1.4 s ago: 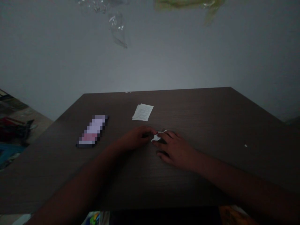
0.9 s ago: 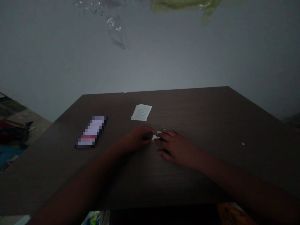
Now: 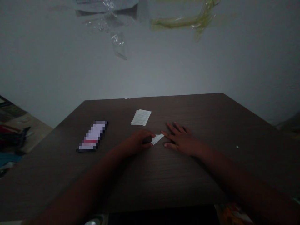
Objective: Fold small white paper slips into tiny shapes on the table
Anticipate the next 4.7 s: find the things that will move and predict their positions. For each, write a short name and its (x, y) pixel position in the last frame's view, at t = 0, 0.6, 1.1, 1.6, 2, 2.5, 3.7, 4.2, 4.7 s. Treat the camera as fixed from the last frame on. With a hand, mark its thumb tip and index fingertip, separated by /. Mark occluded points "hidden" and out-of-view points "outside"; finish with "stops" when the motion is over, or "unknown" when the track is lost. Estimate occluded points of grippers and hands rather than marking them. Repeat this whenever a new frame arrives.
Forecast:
left hand: (151, 146)/(155, 139) (153, 145)/(156, 143) (153, 144)/(157, 143) (152, 144)/(158, 142) (151, 140)/(156, 139) (153, 139)/(158, 139) (155, 136)/(156, 139) (151, 134)/(152, 137) (153, 143)/(154, 144)
right hand: (163, 146)/(160, 132) (163, 151)/(157, 143) (168, 141)/(166, 137) (162, 144)/(157, 139) (162, 138)/(160, 140) (160, 139)/(160, 141) (163, 137)/(158, 136) (173, 127)/(172, 129) (164, 139)/(162, 138)

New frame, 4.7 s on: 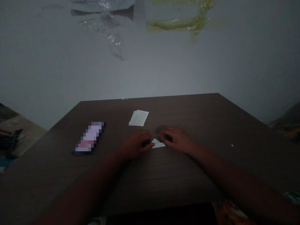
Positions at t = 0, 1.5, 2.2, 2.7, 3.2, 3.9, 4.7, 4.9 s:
right hand: (161, 139)/(160, 139) (161, 143)/(159, 143) (160, 144)/(159, 145) (157, 144)/(157, 145) (167, 142)/(167, 144) (161, 143)/(161, 143) (158, 142)/(158, 142) (159, 141)/(158, 142)

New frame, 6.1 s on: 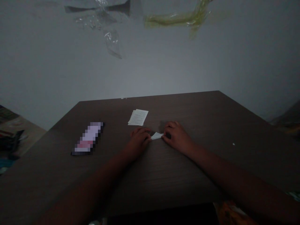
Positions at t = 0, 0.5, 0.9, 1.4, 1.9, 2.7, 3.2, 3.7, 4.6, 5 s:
small folded white paper: (156, 136) (156, 136) (156, 136) (155, 136) (155, 137) (154, 138) (156, 141) (157, 140) (156, 139) (153, 144)
left hand: (147, 139)/(150, 141) (147, 139)/(149, 141) (146, 139)/(149, 141) (147, 139)/(148, 142) (146, 139)/(147, 141) (145, 141)/(144, 144) (146, 143)/(155, 144) (151, 151)/(158, 146) (151, 151)/(156, 145) (151, 145)/(152, 145)
right hand: (163, 136)/(163, 137) (162, 138)/(162, 138) (162, 137)/(161, 139) (162, 137)/(160, 139) (161, 138)/(160, 139) (160, 139)/(161, 140) (161, 144)/(160, 144) (160, 143)/(160, 144) (165, 143)/(164, 141) (159, 145)/(158, 145)

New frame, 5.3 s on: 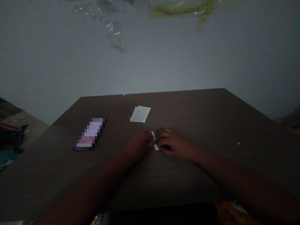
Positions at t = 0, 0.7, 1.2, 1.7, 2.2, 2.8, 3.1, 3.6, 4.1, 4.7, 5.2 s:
left hand: (152, 140)/(152, 142) (149, 145)/(158, 143) (156, 147)/(160, 144) (155, 146)/(160, 143) (154, 145)/(159, 144) (156, 145)/(161, 143) (156, 145)/(161, 144) (156, 146)/(161, 145) (155, 146)/(161, 145) (153, 144)/(158, 138) (150, 140)/(153, 131)
right hand: (159, 149)/(158, 150) (163, 143)/(161, 144) (166, 141)/(165, 142) (164, 144)/(164, 145) (164, 144)/(164, 145) (165, 141)/(163, 144) (164, 144)/(162, 147) (162, 146)/(162, 146) (162, 146)/(162, 148) (160, 146)/(162, 147) (163, 137)/(163, 140)

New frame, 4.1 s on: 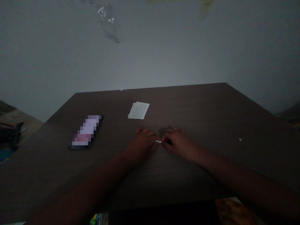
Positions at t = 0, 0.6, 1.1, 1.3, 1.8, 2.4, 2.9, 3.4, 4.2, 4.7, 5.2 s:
small folded white paper: (157, 141) (153, 139) (154, 134) (152, 132) (152, 133) (156, 135) (154, 136) (155, 136) (155, 137) (156, 137) (159, 140)
left hand: (154, 143)/(160, 142) (152, 141)/(158, 135) (149, 137)/(152, 128) (148, 135)/(151, 127) (150, 136)/(155, 130) (151, 139)/(158, 135) (151, 140)/(159, 135) (150, 138)/(156, 136) (146, 141)/(157, 137) (146, 141)/(153, 136) (148, 139)/(151, 139)
right hand: (162, 143)/(161, 145) (160, 143)/(161, 144) (163, 134)/(162, 137) (166, 128)/(161, 131) (161, 137)/(155, 135) (163, 135)/(159, 133) (160, 137)/(159, 136) (163, 133)/(162, 134) (161, 134)/(159, 134) (163, 135)/(160, 135) (160, 138)/(159, 134)

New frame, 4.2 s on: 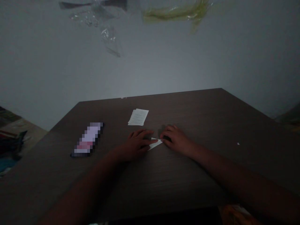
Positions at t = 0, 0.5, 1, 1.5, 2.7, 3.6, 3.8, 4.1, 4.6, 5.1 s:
left hand: (147, 147)/(157, 143) (146, 147)/(153, 142) (148, 145)/(151, 145) (151, 148)/(152, 145) (150, 143)/(153, 144) (150, 146)/(159, 145) (152, 148)/(158, 147) (151, 148)/(158, 143) (152, 149)/(159, 143) (156, 148)/(158, 144)
right hand: (162, 140)/(159, 140) (163, 140)/(161, 141) (161, 144)/(159, 140) (161, 144)/(158, 141) (160, 141)/(159, 141) (163, 136)/(160, 136) (168, 136)/(162, 138) (167, 139)/(160, 139) (163, 141)/(162, 141) (161, 142)/(160, 143)

